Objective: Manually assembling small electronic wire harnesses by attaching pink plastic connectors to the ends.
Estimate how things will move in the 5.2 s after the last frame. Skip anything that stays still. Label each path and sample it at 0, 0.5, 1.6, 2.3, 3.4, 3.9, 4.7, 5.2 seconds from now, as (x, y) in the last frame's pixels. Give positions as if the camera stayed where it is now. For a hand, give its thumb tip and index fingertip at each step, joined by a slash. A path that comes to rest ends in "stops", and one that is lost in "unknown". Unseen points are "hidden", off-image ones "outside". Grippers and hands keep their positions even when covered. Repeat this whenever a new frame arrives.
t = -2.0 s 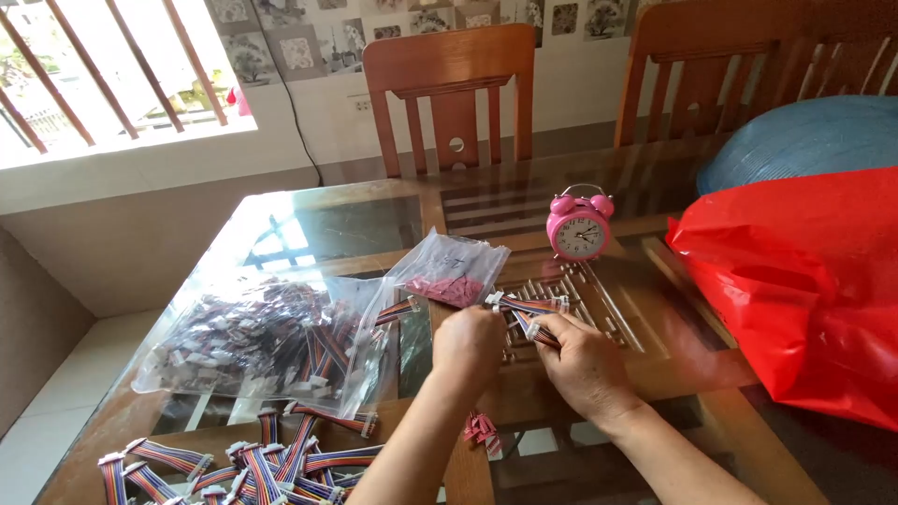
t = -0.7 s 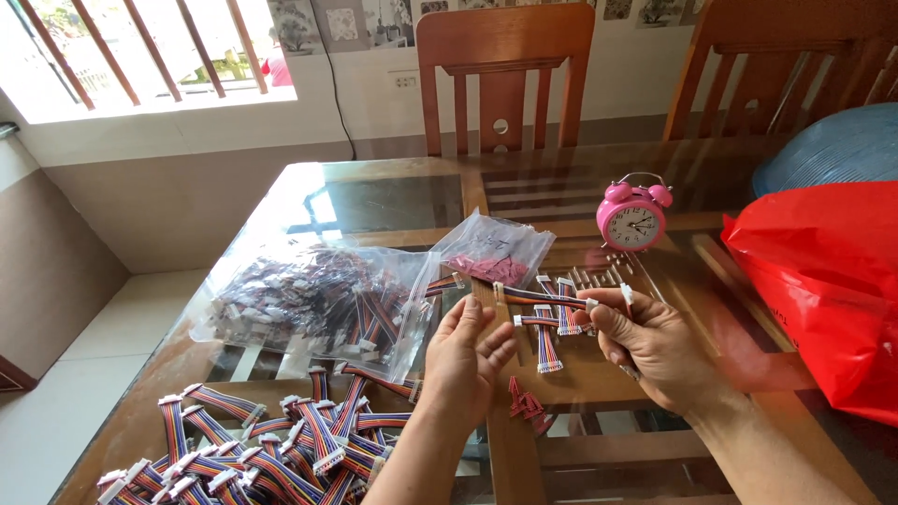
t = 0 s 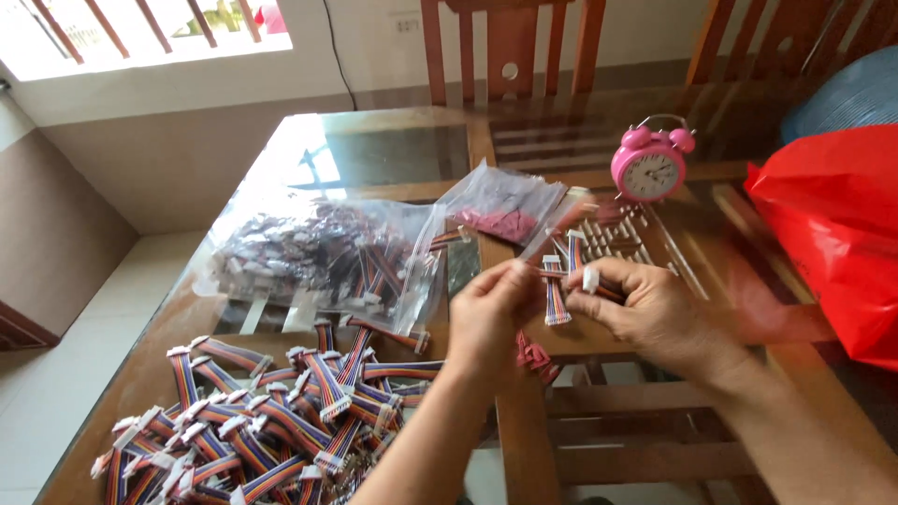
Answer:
multicolored wire harness with white plugs: (551, 229) (511, 235) (565, 258) (573, 263) (565, 286) (569, 284) (563, 292) (567, 291)
multicolored wire harness with white plugs: (603, 288) (543, 324) (609, 271) (611, 268) (602, 276) (600, 280) (596, 291) (606, 286)
left hand: (524, 264)/(526, 262) (486, 259)/(483, 254) (525, 275)/(527, 270) (538, 279)/(545, 272) (545, 292)/(558, 283) (561, 288)/(565, 294) (561, 289)/(566, 295) (553, 291)/(563, 286)
right hand: (561, 294)/(563, 292) (535, 330)/(518, 324) (577, 286)/(574, 286) (576, 279)/(575, 283) (565, 300)/(568, 287) (564, 298)/(567, 275) (564, 306)/(555, 290) (571, 303)/(564, 278)

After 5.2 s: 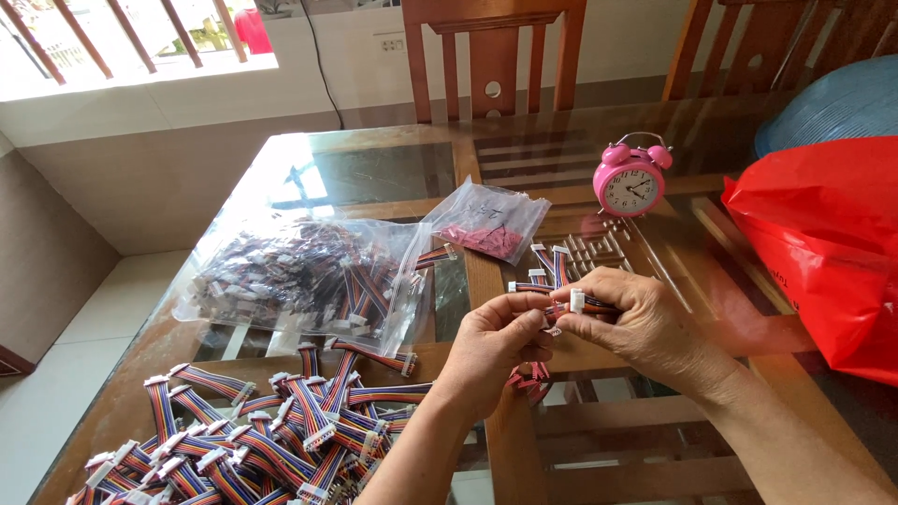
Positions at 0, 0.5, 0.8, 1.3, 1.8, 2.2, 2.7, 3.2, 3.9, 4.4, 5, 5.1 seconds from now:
multicolored wire harness with white plugs: (554, 311) (546, 319) (554, 303) (548, 297) (547, 300) (549, 301) (551, 305) (552, 308) (558, 284) (549, 302) stops
multicolored wire harness with white plugs: (592, 306) (582, 317) (587, 303) (580, 299) (576, 302) (583, 300) (582, 305) (580, 315) (599, 259) (568, 302) (560, 303) (561, 303)
left hand: (540, 312)/(550, 306) (541, 317)/(530, 285) (549, 301)/(537, 276) (543, 294)/(547, 288) (543, 296)/(546, 288) (540, 301)/(542, 295) (542, 306)/(543, 298) (545, 306)/(546, 300) (523, 291)/(527, 286) (542, 302)/(549, 292) stops
right hand: (558, 323)/(550, 298) (554, 329)/(553, 314) (559, 316)/(558, 298) (551, 312)/(548, 296) (552, 307)/(547, 296) (556, 314)/(546, 283) (559, 318)/(548, 291) (564, 317)/(548, 295) (595, 270)/(600, 291) (571, 295)/(600, 327) (564, 305)/(587, 328) (566, 303)/(583, 324)

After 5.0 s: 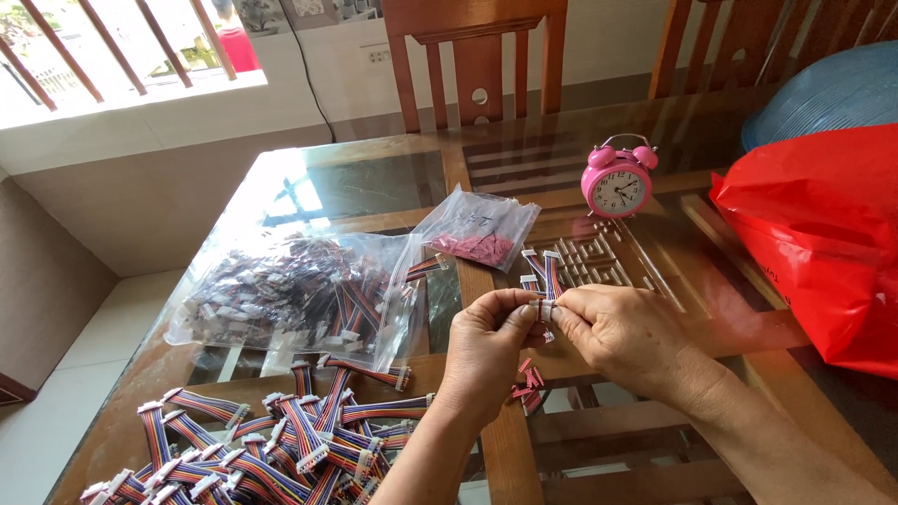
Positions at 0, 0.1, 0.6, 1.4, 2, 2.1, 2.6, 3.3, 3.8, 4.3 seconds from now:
multicolored wire harness with white plugs: (551, 310) (552, 310) (553, 310) (578, 306) (584, 306) (582, 306) (565, 308) (547, 310) stops
right hand: (555, 312)/(579, 334) (556, 310)/(575, 330) (553, 311)/(571, 333) (548, 320)/(542, 302) (552, 318)/(542, 295) (552, 318)/(540, 297) (546, 329)/(536, 292) (555, 308)/(564, 317) (553, 309)/(561, 322) (557, 313)/(550, 320)

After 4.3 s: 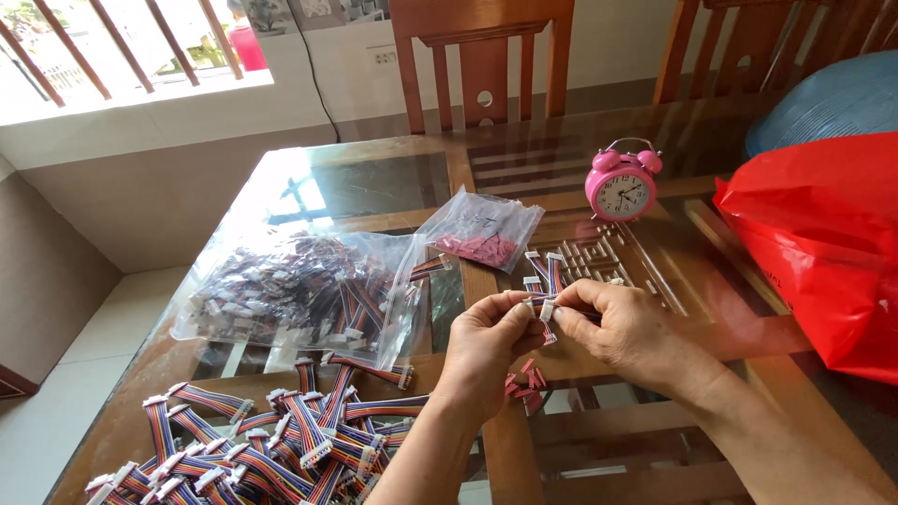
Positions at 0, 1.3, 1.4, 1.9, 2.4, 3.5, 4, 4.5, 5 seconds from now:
multicolored wire harness with white plugs: (537, 304) (539, 303) (511, 299) (325, 391) stops
multicolored wire harness with white plugs: (551, 313) (549, 314) (555, 305) (547, 334) (592, 275) (545, 359) (526, 365) (514, 364) (579, 276)
multicolored wire harness with white plugs: (535, 288) (535, 288) (535, 288) (534, 310) (549, 290) (527, 277) (531, 283) (529, 284) (541, 303)
left hand: (528, 305)/(531, 300) (536, 308)/(538, 298) (485, 298)/(491, 285) (318, 327)/(321, 305) (505, 307)/(495, 278) (488, 298)/(485, 282) (496, 303)/(492, 286) (494, 305)/(492, 288) (535, 312)/(539, 303)
right hand: (559, 314)/(553, 320) (557, 317)/(549, 317) (567, 305)/(551, 300) (535, 349)/(540, 338) (586, 283)/(589, 282) (535, 370)/(531, 364) (543, 370)/(545, 355) (532, 346)/(535, 348) (553, 299)/(549, 292)

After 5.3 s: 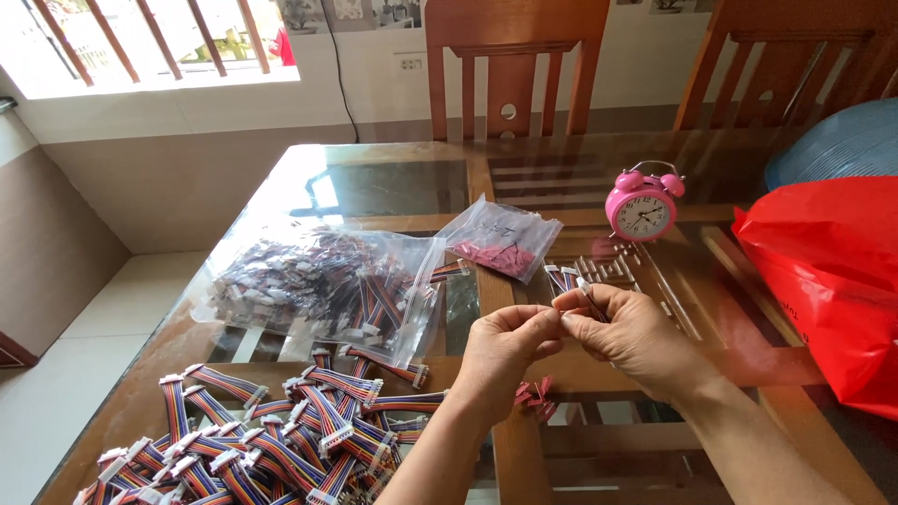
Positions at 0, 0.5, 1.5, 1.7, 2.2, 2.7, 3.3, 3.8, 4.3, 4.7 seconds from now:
multicolored wire harness with white plugs: (589, 296) (594, 297) (586, 322) (578, 329) (592, 319) (596, 317) (630, 297) (582, 333) (590, 327) (577, 334)
small pink plastic connector: (562, 309) (561, 308) hidden hidden hidden hidden hidden (547, 320) (552, 321) (554, 327)
left hand: (559, 311)/(563, 318) (550, 310)/(556, 317) (542, 318)/(531, 301) (552, 318)/(537, 299) (551, 316)/(539, 303) (555, 311)/(544, 302) (536, 312)/(521, 301) (536, 317)/(526, 308) (543, 320)/(544, 314) (547, 325)/(549, 318)
right hand: (561, 319)/(556, 314) (566, 307)/(567, 302) (573, 335)/(564, 283) (568, 340)/(559, 283) (560, 333)/(571, 263) (557, 324)/(566, 269) (599, 316)/(602, 255) (551, 345)/(543, 307) (556, 335)/(552, 311) (563, 342)/(557, 316)

